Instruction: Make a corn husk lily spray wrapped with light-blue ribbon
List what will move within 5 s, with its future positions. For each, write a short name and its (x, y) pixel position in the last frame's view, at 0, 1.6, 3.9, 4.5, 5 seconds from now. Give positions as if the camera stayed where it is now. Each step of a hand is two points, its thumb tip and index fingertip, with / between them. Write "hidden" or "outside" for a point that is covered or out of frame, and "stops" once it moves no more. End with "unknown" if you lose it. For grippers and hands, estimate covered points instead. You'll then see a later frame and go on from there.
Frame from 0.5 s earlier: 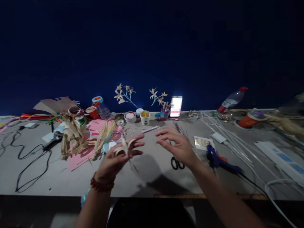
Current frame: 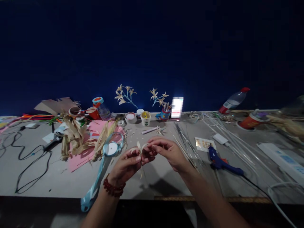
corn husk lily flower: (140, 151) (98, 150) (171, 199) (174, 197) (177, 196)
left hand: (141, 158)/(144, 153) (90, 153)/(95, 154) (166, 190)/(168, 190) unknown
right hand: (152, 147)/(149, 148) (191, 145)/(192, 147) (149, 133)/(144, 135) (122, 176)/(124, 175) (148, 130)/(149, 133)

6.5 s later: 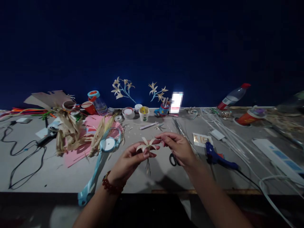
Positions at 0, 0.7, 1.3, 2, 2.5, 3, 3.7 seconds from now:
corn husk lily flower: (148, 147) (145, 153) (146, 155) (124, 143) (138, 142) (139, 143) (145, 151)
left hand: (149, 153)/(149, 154) (147, 161)/(147, 160) (148, 161)/(153, 158) (126, 149)/(130, 150) (139, 148)/(139, 149) (141, 148)/(140, 149) (147, 155)/(147, 156)
right hand: (160, 136)/(156, 137) (157, 147)/(151, 143) (160, 146)/(161, 150) unknown

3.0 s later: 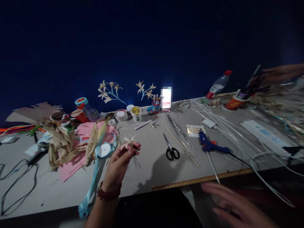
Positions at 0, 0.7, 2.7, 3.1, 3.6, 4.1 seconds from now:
corn husk lily flower: (130, 144) (139, 150) hidden (70, 178) (140, 144) (141, 145)
light-blue ribbon: (95, 172) (95, 172) (95, 172) (101, 144) (153, 158) (168, 168)
left hand: (133, 148)/(132, 149) (140, 154)/(141, 155) unknown
right hand: (206, 198)/(201, 178) (143, 162)/(142, 160) (113, 144)/(109, 144) (120, 134)/(116, 134) (165, 143)/(167, 142) (211, 156)/(201, 161)

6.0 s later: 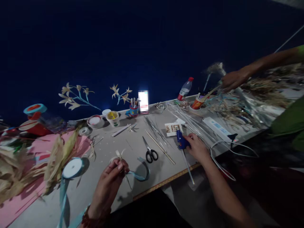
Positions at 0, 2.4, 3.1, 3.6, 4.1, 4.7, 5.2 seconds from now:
blue hot glue gun: (182, 141) (196, 136) (155, 166) (153, 167) (154, 168) (154, 169) (156, 170)
left hand: (122, 165)/(120, 167) (125, 161)/(124, 163) (125, 162)/(125, 163) (126, 163)/(126, 163) (127, 163)/(126, 164) stops
right hand: (189, 145)/(183, 137) (190, 141)/(185, 141) (148, 173)/(147, 171) (148, 172)/(149, 174) (149, 173)/(152, 172) (149, 176)/(155, 174) (150, 177)/(156, 174)

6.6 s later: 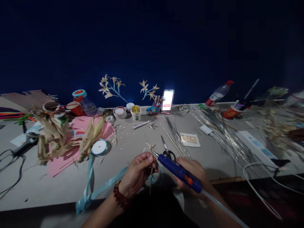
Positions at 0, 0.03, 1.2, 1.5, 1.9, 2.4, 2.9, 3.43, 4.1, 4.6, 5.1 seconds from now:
corn husk lily flower: (150, 150) (150, 150) (150, 151) (150, 151) (150, 151) (150, 151) (150, 150) (150, 151) (111, 144) (130, 143) (135, 146)
blue hot glue gun: (179, 172) (178, 172) (182, 176) (181, 176) (182, 176) (183, 176) (183, 176) (182, 168) (206, 150) (205, 153) (205, 153)
left hand: (154, 157)/(155, 161) (154, 157)/(154, 161) (154, 158)/(154, 162) (154, 157)/(154, 162) (155, 158)/(153, 163) (154, 158)/(154, 163) (155, 157)/(153, 163) (154, 157)/(153, 163) (114, 146)/(112, 151) (132, 150)/(131, 152) (141, 154)/(140, 153)
right hand: (173, 174)/(178, 174) (173, 174)/(178, 174) (174, 176)/(180, 175) (175, 176)/(181, 177) (175, 175)/(181, 177) (176, 174)/(181, 176) (177, 178)/(180, 177) (176, 171)/(179, 169) (209, 157)/(206, 151) unknown

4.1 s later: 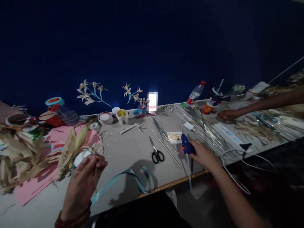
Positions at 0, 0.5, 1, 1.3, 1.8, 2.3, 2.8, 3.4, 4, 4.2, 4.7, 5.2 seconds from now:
corn husk lily flower: (92, 155) (113, 150) (120, 153) (104, 150) (114, 157) (118, 158) (122, 152) (127, 151) (128, 152) (128, 153) (129, 154) (127, 156)
light-blue ribbon: (121, 174) (121, 174) (121, 174) (121, 174) (128, 173) (129, 174) (123, 165) (83, 198) (87, 193) (89, 186) (84, 174) (82, 177)
left hand: (96, 157)/(94, 162) (116, 157)/(115, 160) (126, 160)/(125, 159) (111, 157)/(110, 156) (118, 165)/(116, 165) (121, 166)/(118, 166) (124, 161)/(122, 161) (129, 161)/(127, 160) (130, 162)/(128, 161) (131, 162)/(129, 161) stops

